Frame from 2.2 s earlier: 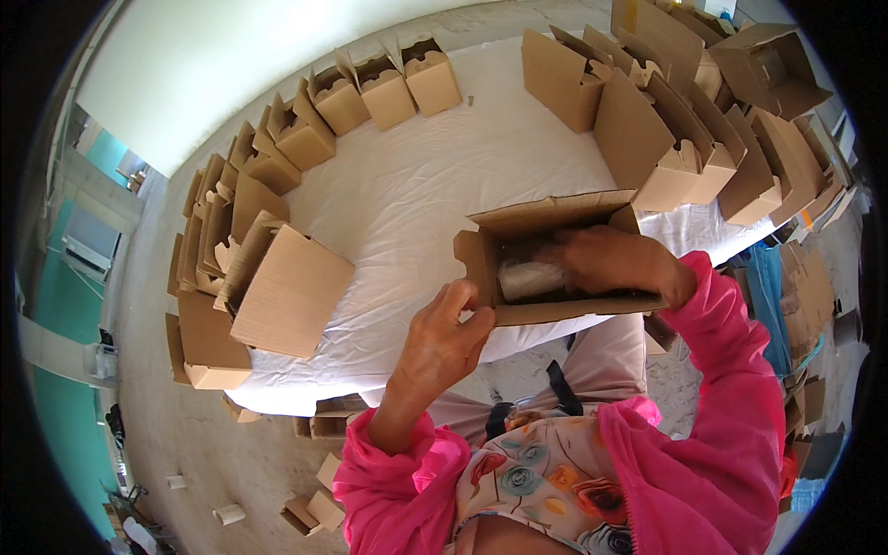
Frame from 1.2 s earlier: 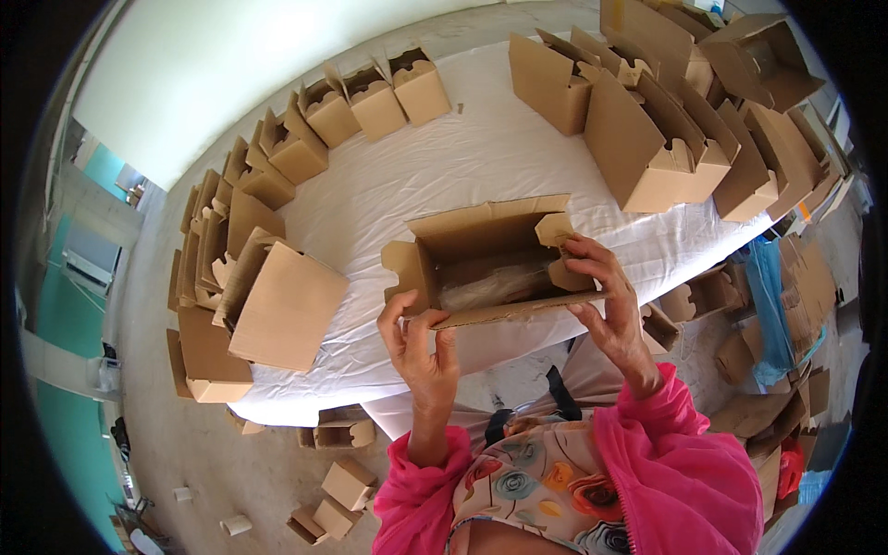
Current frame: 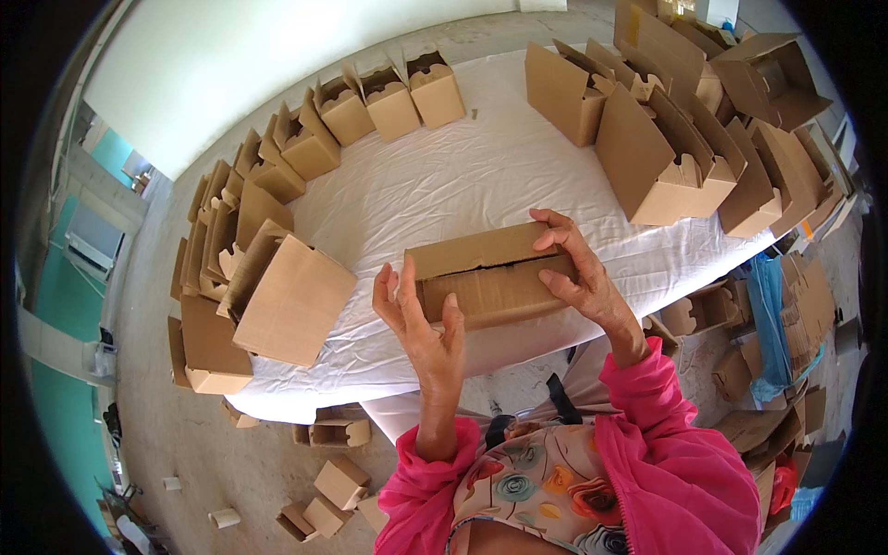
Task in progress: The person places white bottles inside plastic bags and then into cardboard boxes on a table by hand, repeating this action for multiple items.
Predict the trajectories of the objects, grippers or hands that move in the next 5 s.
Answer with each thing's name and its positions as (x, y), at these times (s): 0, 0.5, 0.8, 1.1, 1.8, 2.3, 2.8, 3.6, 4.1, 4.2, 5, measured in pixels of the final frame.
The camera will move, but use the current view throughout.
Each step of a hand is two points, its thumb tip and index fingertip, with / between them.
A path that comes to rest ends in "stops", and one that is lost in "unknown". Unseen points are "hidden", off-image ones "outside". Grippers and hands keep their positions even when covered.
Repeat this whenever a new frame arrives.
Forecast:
brown cardboard box: (491, 275) (491, 279) (507, 204) (556, 129) (512, 97) (524, 105) (522, 118) stops
brown cardboard box: (287, 294) (287, 294) (287, 294) (287, 294) (287, 294) (287, 294) (288, 288) (481, 300) (471, 297) (477, 292) (497, 234)
brown cardboard box: (434, 90) (434, 90) (434, 90) (434, 90) (426, 76) (434, 108) (394, 168) (394, 168) (395, 177) (393, 184) (340, 239)
left hand: (444, 299)/(413, 261) (433, 292)/(433, 271) (414, 292)/(410, 274) (438, 297)/(439, 281) (445, 311)/(449, 294) (330, 299)/(309, 275) (258, 318)/(248, 311) (452, 287)/(442, 255) (407, 193)/(392, 164) (394, 203)/(384, 175) (288, 308)/(304, 298)
right hand: (543, 283)/(541, 242) (551, 323)/(535, 266) (551, 241)/(558, 191) (565, 145)/(585, 117) (423, 113)/(418, 81) (439, 129)/(439, 129) (459, 173)/(450, 153) (525, 343)/(518, 307) (531, 329)/(528, 316) (544, 312)/(541, 299) (548, 270)/(547, 257)

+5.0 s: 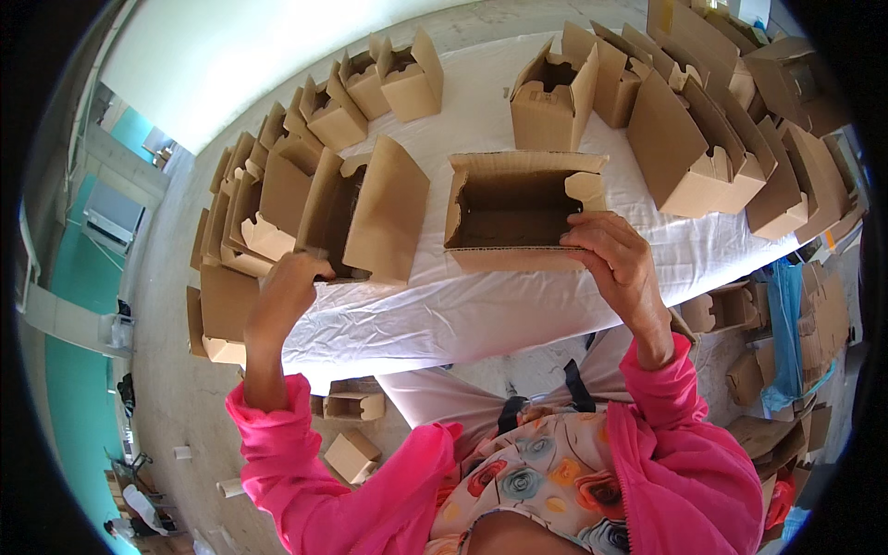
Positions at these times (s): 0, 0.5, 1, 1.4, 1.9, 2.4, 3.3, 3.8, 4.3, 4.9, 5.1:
brown cardboard box: (524, 212) (525, 214) (521, 201) (521, 201) (521, 201) (527, 229) (528, 239) (522, 233) (540, 240) (632, 184) (637, 181)
brown cardboard box: (364, 212) (364, 211) (360, 204) (380, 194) (369, 207) (369, 207) (369, 207) (369, 207) (369, 207) (395, 204) (489, 220)
white bottle in plastic bag: hidden hidden hidden (319, 225) (431, 248) (509, 162) (528, 258) hidden hidden hidden hidden
left hand: (308, 280)/(325, 271) (366, 264)/(359, 255) (371, 256)/(373, 244) (320, 226)/(306, 198) (455, 284)/(390, 235) (475, 204)/(467, 203) (495, 265)/(477, 229) (478, 248)/(452, 210) (449, 231)/(440, 205) (385, 240)/(375, 227) (458, 274)/(447, 266)
right hand: (575, 252)/(574, 239) (580, 256)/(579, 229) (387, 331)/(356, 300) (389, 321)/(370, 285) (448, 252)/(434, 166) (522, 203)/(527, 153) (582, 287)/(594, 243) (573, 236)/(575, 193) (586, 294)/(603, 232) (644, 224)/(695, 197) (656, 225)/(712, 192)

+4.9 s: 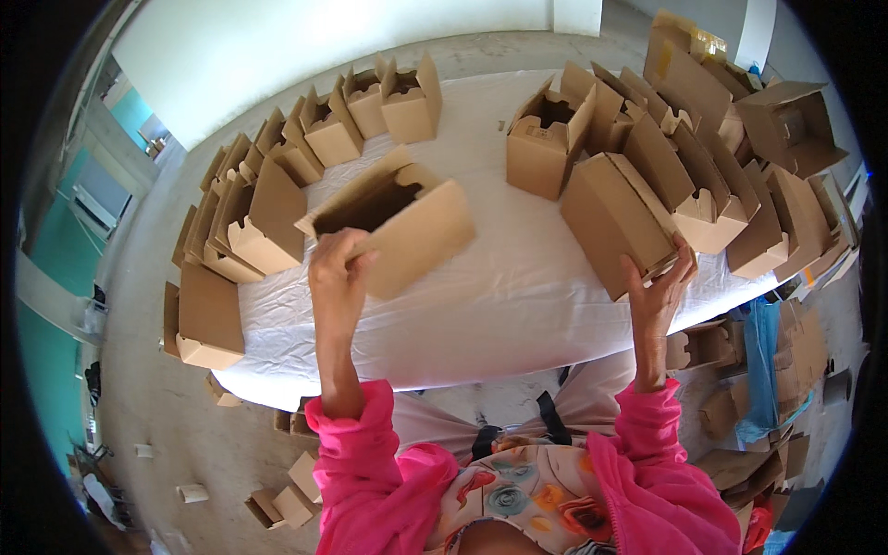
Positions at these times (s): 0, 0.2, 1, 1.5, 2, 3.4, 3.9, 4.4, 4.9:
brown cardboard box: (388, 222) (481, 247) (521, 269) (531, 270) (527, 275) (492, 218) stops
brown cardboard box: (411, 101) (411, 101) (411, 101) (411, 101) (410, 97) (344, 237) (334, 238) (319, 241) (281, 257)
left hand: (375, 257)/(367, 242) (446, 297)/(436, 287) (413, 286)/(407, 269) (399, 142)/(389, 108) (407, 126)/(409, 118) (344, 257)/(342, 228) (347, 247)/(332, 211) (312, 246)/(336, 231) (300, 245)/(263, 240)
right hand: (629, 261)/(680, 237) (641, 262)/(698, 233) (574, 327)/(588, 305) (572, 331)/(586, 308) (571, 334)/(588, 311) (547, 264)/(549, 213) (389, 333)/(360, 285) (336, 313)/(374, 241) (355, 271)/(355, 239)

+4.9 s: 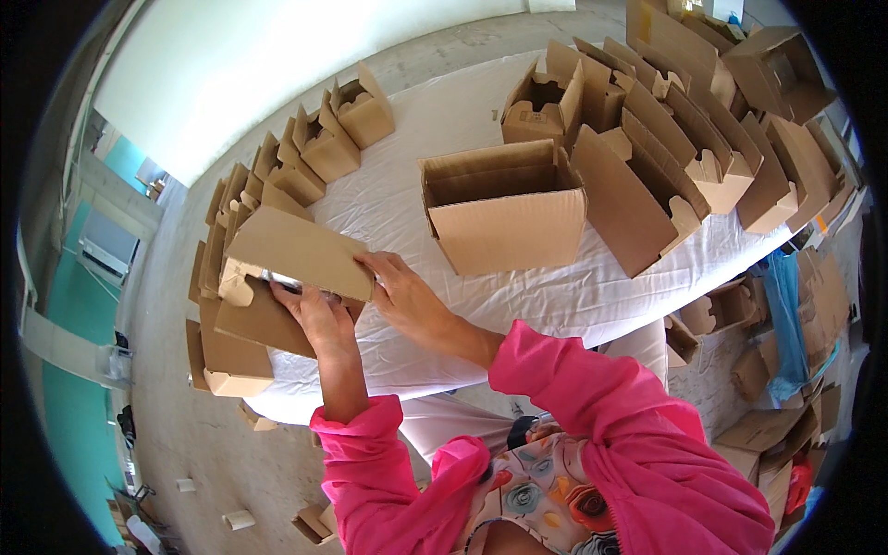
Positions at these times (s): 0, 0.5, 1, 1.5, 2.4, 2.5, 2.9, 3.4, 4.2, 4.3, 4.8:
brown cardboard box: (502, 208) (502, 208) (502, 208) (502, 208) (497, 229) (500, 234) (493, 223) (516, 255) (523, 265) (526, 262) (498, 233)
brown cardboard box: (294, 282) (319, 277) (314, 276) (320, 258) stops
white bottle in plastic bag: (289, 283) (280, 295) (258, 267) (334, 240) (501, 146) (500, 149) (520, 228) (524, 271) hidden hidden hidden
left hand: (311, 267)/(274, 267) (294, 275)/(261, 271) (227, 267)/(240, 238) (353, 246)/(323, 225) (501, 274)/(492, 228) (498, 282)/(491, 240) (471, 277)/(472, 275) (488, 302)/(463, 303) (476, 268)/(445, 229) (476, 270)/(465, 234) (394, 289)/(386, 263)
right hand: (369, 284)/(364, 252) (361, 258)/(368, 246) (361, 264)/(368, 248) (389, 275)/(396, 226) (536, 214)/(525, 168) (541, 217)/(526, 169) (573, 221)/(542, 204) (567, 242)/(548, 217) (577, 252)/(578, 206) (574, 264)/(574, 223) (551, 275)/(548, 210)

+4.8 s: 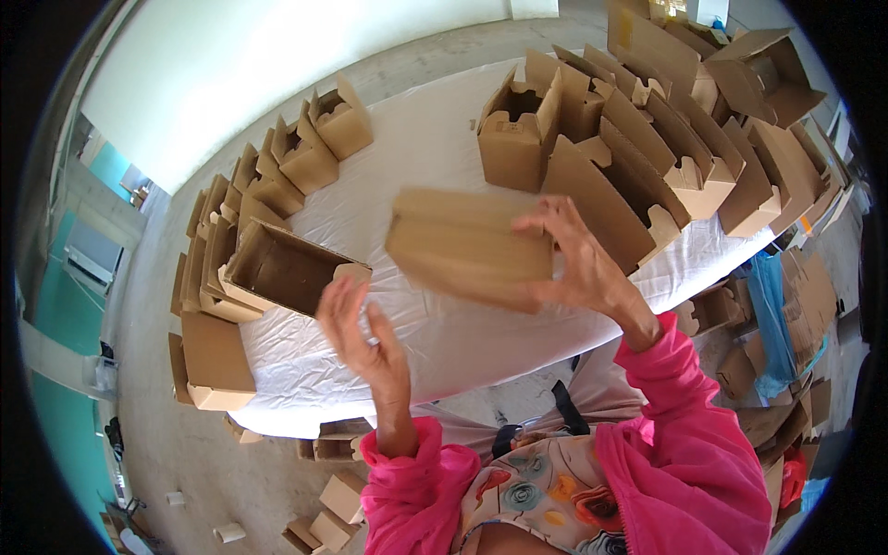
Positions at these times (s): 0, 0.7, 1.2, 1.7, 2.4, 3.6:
brown cardboard box: (472, 247) (464, 104) (460, 97) stops
brown cardboard box: (294, 271) (293, 281) (293, 268) (389, 272) (400, 255) (449, 271)
brown cardboard box: (340, 119) (340, 119) (340, 119) (340, 119) (333, 122) (289, 284)
left hand: (369, 306)/(360, 281) (369, 313)/(341, 292) (358, 312)/(359, 304) (340, 337)/(340, 334) (332, 150)/(325, 132) (262, 339)/(263, 325)
right hand: (525, 288)/(520, 224) (466, 102)/(487, 71) (366, 145)/(359, 113) (437, 263)/(438, 240) (458, 314)/(451, 266) (530, 287)/(516, 274)

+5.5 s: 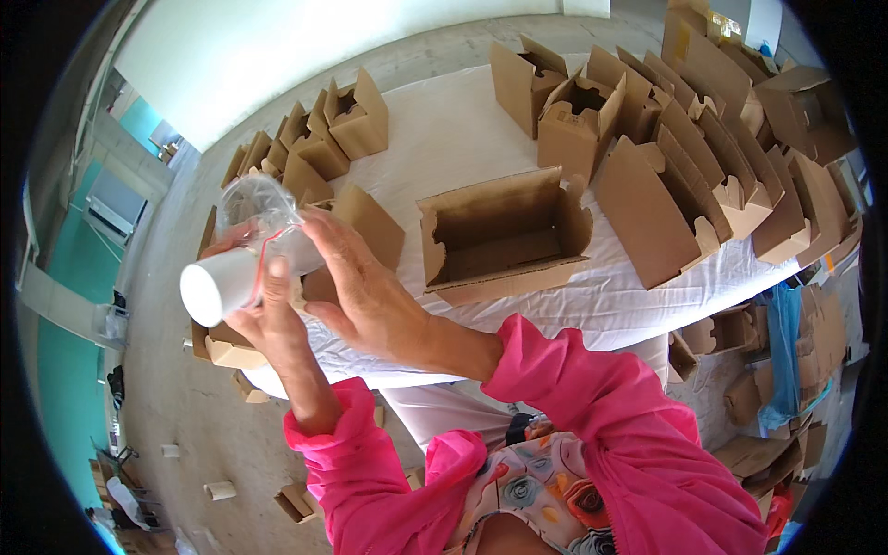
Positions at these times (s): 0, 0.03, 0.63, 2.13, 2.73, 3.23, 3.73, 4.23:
brown cardboard box: (504, 236) (504, 236) (500, 242) (502, 257) (497, 255) (495, 257) (503, 266) (500, 277)
white bottle in plastic bag: (247, 266) (249, 271) (528, 191) (488, 276) hidden hidden hidden hidden
left hand: (279, 254)/(234, 232) (289, 257)/(237, 233) (495, 263)/(478, 232) (419, 280)/(434, 240) (434, 282)/(438, 253) (402, 289)/(401, 270) (488, 297)/(469, 267) (444, 283)/(445, 274)
right hand: (313, 305)/(312, 216) (307, 304)/(308, 211) (523, 233)/(538, 172) (557, 261)/(564, 224) (558, 247)/(557, 233) (557, 252)/(553, 237) (546, 240)/(546, 196) (553, 318)/(544, 258)

